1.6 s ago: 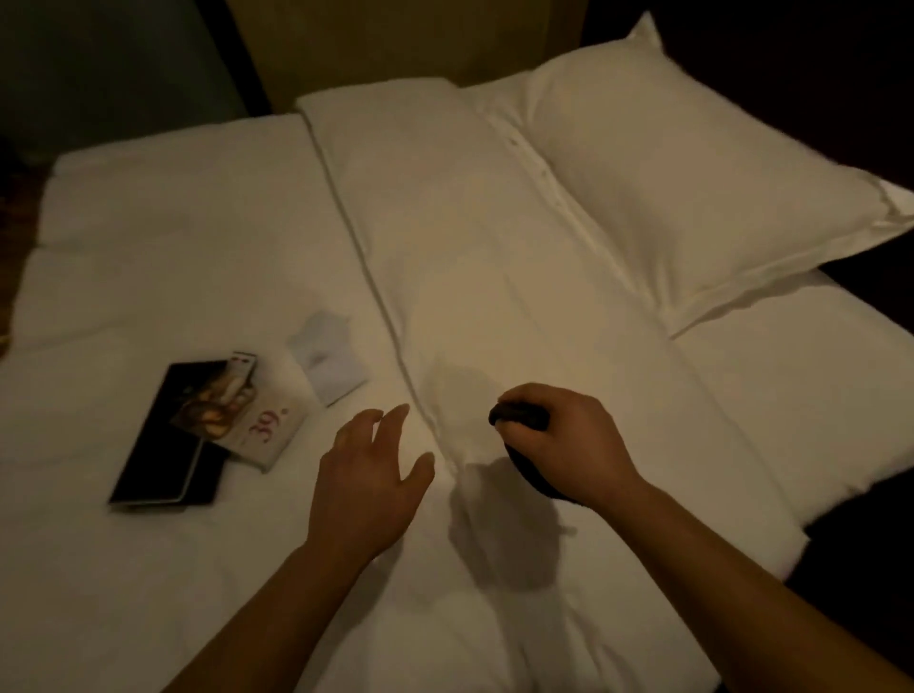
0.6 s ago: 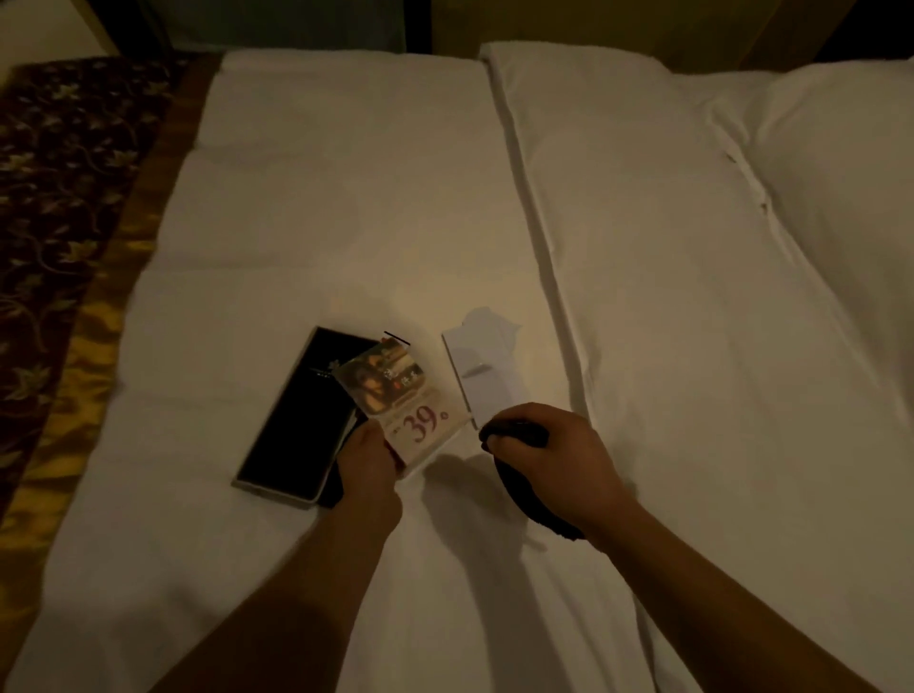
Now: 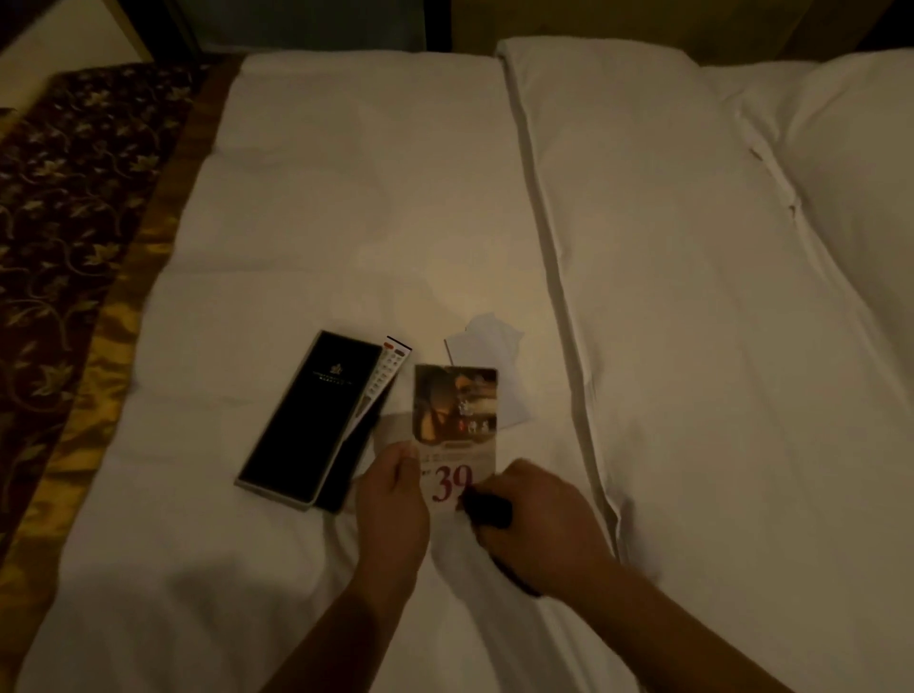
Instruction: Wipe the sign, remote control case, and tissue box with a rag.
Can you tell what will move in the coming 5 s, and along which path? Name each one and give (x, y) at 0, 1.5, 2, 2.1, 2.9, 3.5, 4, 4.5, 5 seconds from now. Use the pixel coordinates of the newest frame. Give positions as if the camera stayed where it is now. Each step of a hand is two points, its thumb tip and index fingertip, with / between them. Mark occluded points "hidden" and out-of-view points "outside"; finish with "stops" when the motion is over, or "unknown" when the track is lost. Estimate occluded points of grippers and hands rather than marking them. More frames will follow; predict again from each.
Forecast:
black rag: (494, 526) (507, 491) (499, 577) (478, 619) (528, 555) (528, 613) (517, 590) (491, 572) (358, 442)
acrylic sign with a red 39: (456, 440) (485, 542) (491, 504) (488, 499) (473, 556) (438, 526) (420, 493) stops
black leather case with remote control: (317, 420) (317, 420) (317, 420) (317, 420) (317, 420) (317, 420) (329, 408) (339, 437) (335, 491)
left hand: (406, 450)/(431, 450) (448, 509)/(473, 525) (443, 503)/(465, 507) (439, 502)/(463, 505) (480, 518)/(508, 526) (474, 511)/(459, 487) (356, 451)/(303, 417) (324, 432)/(323, 435) (312, 497)/(310, 482)
right hand: (470, 508)/(463, 495) (502, 489)/(501, 456) (481, 560)/(461, 530) (453, 601)/(426, 572) (506, 504)/(500, 473) (495, 569)/(484, 556) (490, 555)/(476, 538) (463, 546)/(449, 527) (346, 419)/(345, 385)

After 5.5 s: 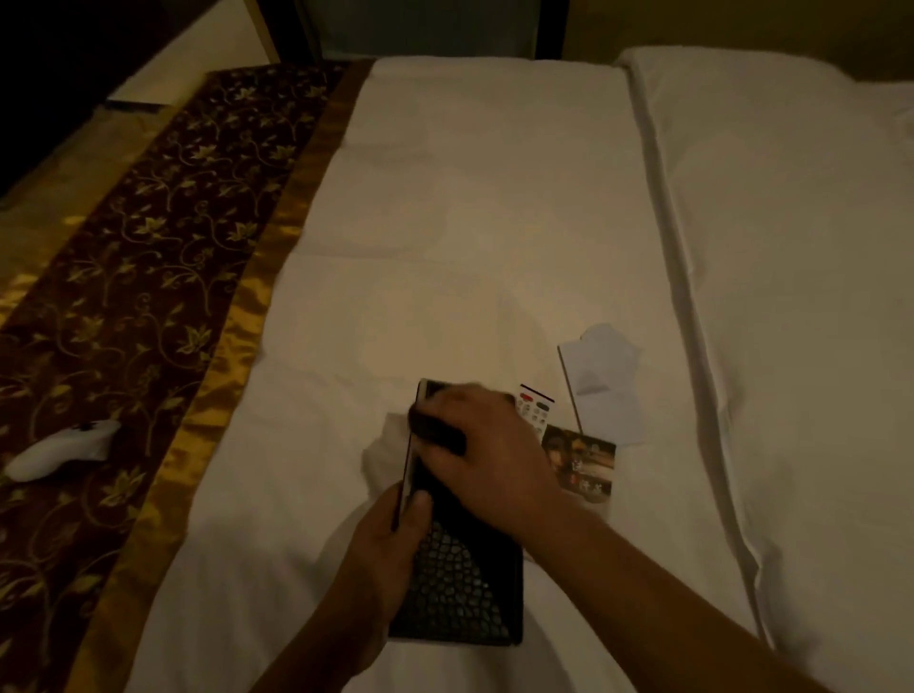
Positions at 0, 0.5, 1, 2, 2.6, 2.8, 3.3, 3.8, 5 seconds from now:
black rag: (440, 433) (428, 638) (549, 443) (545, 629) (564, 445) (564, 552) (526, 539) (573, 617) (595, 599)
black leather case with remote control: (460, 522) (421, 499) (448, 533) hidden (498, 540) (486, 511) (483, 498) (469, 502) (420, 485)
left hand: (424, 488)/(443, 477) (371, 470)/(412, 478) (426, 519)/(440, 509) unknown
right hand: (418, 447)/(410, 409) (412, 668)/(394, 626) (536, 428)/(525, 397) (507, 593)/(502, 530) (543, 433)/(535, 399) (524, 532)/(513, 486) (503, 545)/(492, 497) (547, 589)/(533, 541) (564, 527)/(560, 510)

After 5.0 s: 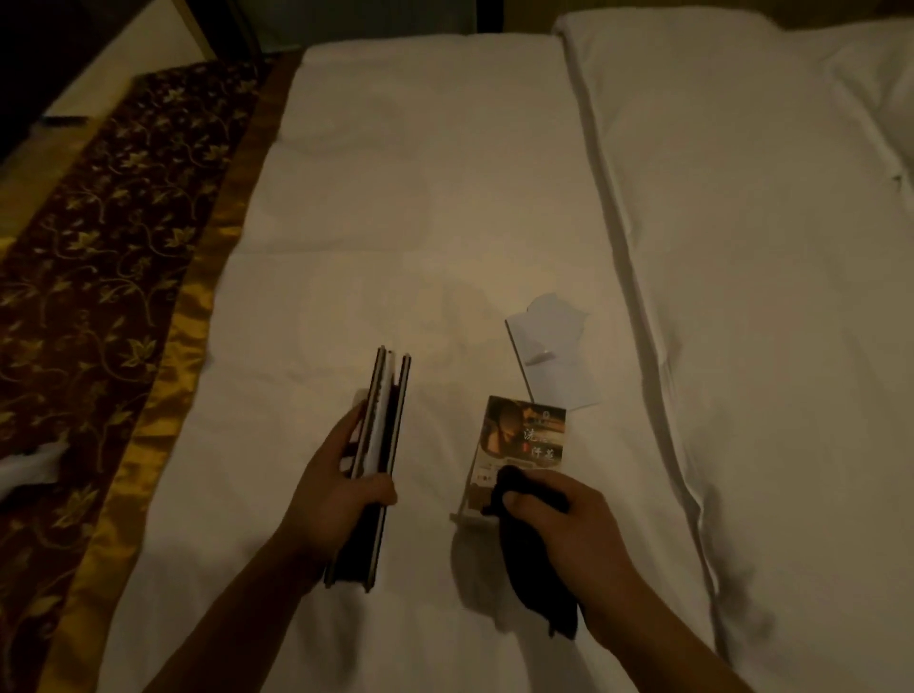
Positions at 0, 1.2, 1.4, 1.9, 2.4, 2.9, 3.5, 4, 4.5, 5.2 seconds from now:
black rag: (534, 554) (672, 469) (702, 424) (663, 388) (575, 450) (556, 490) (646, 502) (659, 460) (614, 499) (603, 558)
black leather case with remote control: (371, 469) (349, 459) stops
white card with green leaf: (550, 353) (589, 327) (598, 280) (638, 371) (592, 393) (638, 411) (672, 458) (667, 465) (615, 440) (570, 442)
left hand: (392, 491)/(375, 401) (526, 329)/(538, 335) (522, 290)/(538, 286) (539, 341)/(573, 342) (513, 348)/(560, 362) (547, 381)/(580, 391) (605, 420)/(613, 421) (559, 407)/(612, 412) (508, 388)/(581, 411) (492, 396)/(530, 409)
right hand: (504, 491)/(498, 475) (646, 417)/(645, 398) (680, 363)/(678, 338) (630, 348)/(609, 321) (553, 473)/(537, 444) (532, 508)/(529, 492) (622, 428)/(610, 401) (646, 400)/(631, 373) (592, 500)/(570, 463) (574, 521)/(557, 482)

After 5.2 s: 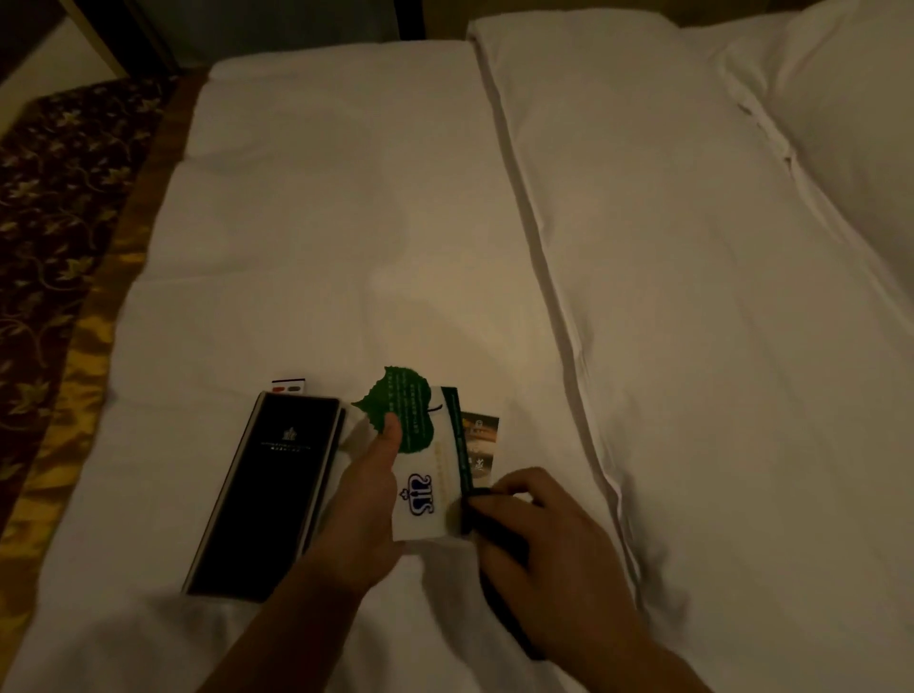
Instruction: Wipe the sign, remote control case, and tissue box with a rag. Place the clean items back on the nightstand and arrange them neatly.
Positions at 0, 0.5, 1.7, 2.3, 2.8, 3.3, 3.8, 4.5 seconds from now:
black rag: (503, 564) (554, 557) (657, 572) (792, 602) outside outside hidden hidden
white card with green leaf: (420, 454) (403, 454) (431, 406) (597, 420) (880, 527) outside hidden hidden
left hand: (395, 408)/(438, 417) (396, 450)/(389, 413) (464, 433)/(408, 395) (601, 476)/(572, 398) (837, 600)/(832, 483) outside unknown
right hand: (472, 529)/(458, 490) (531, 510)/(516, 478) (636, 519)/(621, 481) (779, 542)/(755, 496) outside outside unknown

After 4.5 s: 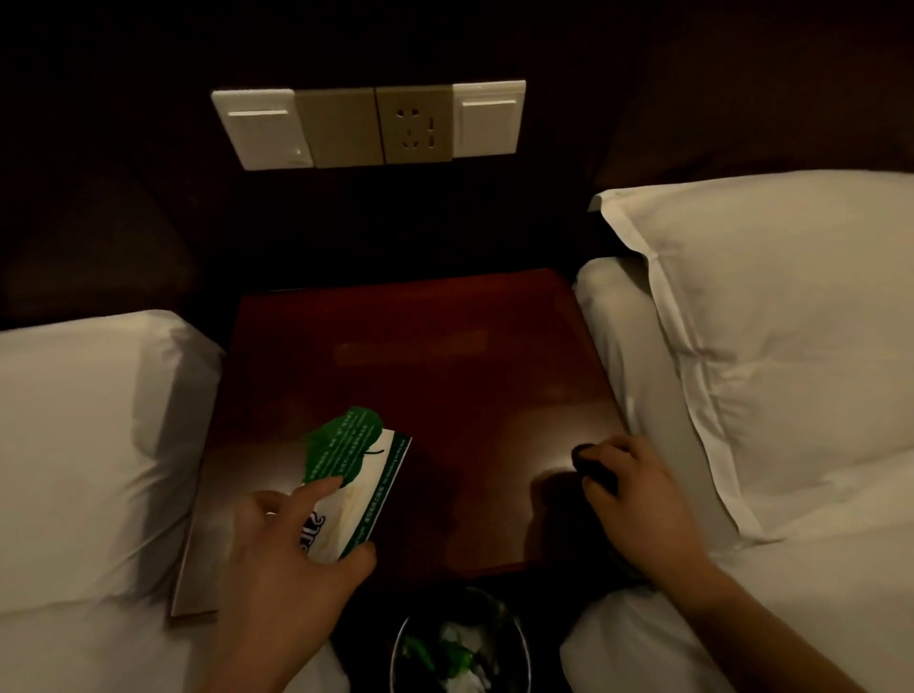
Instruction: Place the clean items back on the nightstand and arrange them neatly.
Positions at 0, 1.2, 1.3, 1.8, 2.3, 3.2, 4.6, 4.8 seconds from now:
white card with green leaf: (350, 483) (388, 354) stops
left hand: (370, 548)/(344, 478) (383, 381)/(363, 345) (363, 387)/(345, 349) (295, 459)/(277, 403) (34, 683)/outside unknown
right hand: (585, 481)/(575, 453) (449, 437)/(461, 393) (439, 434)/(450, 389) (384, 446)/(389, 387) (126, 615)/(127, 526) unknown

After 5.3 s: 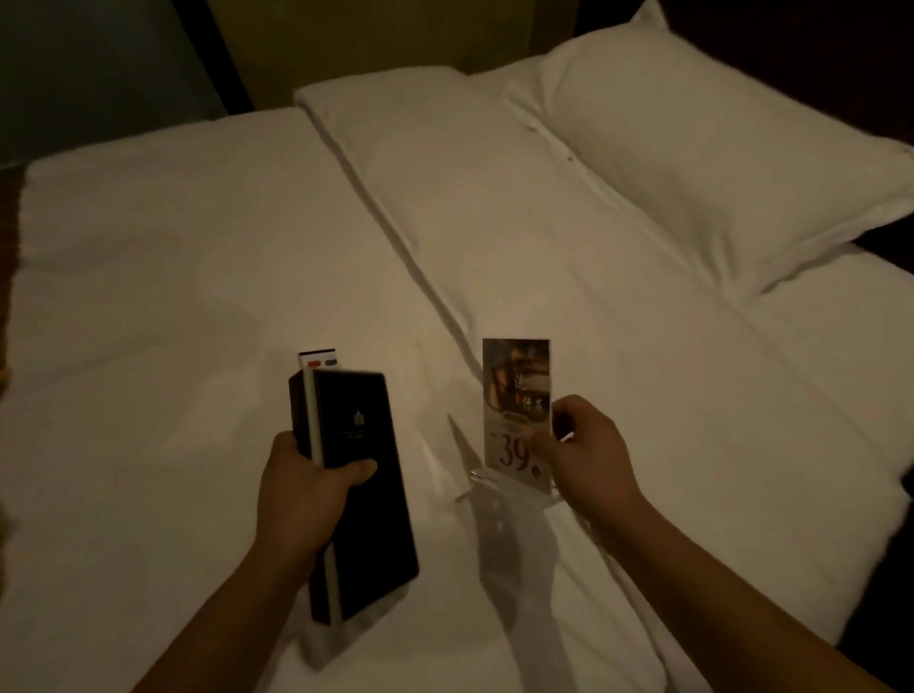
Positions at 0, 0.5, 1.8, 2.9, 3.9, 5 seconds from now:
acrylic sign with a red 39: (517, 419) outside outside outside outside outside
black leather case with remote control: (354, 489) (799, 514) outside outside stops
left hand: (375, 468)/(332, 436) (766, 488)/(724, 428) outside outside outside outside
right hand: (532, 430)/(542, 435) outside outside outside outside outside

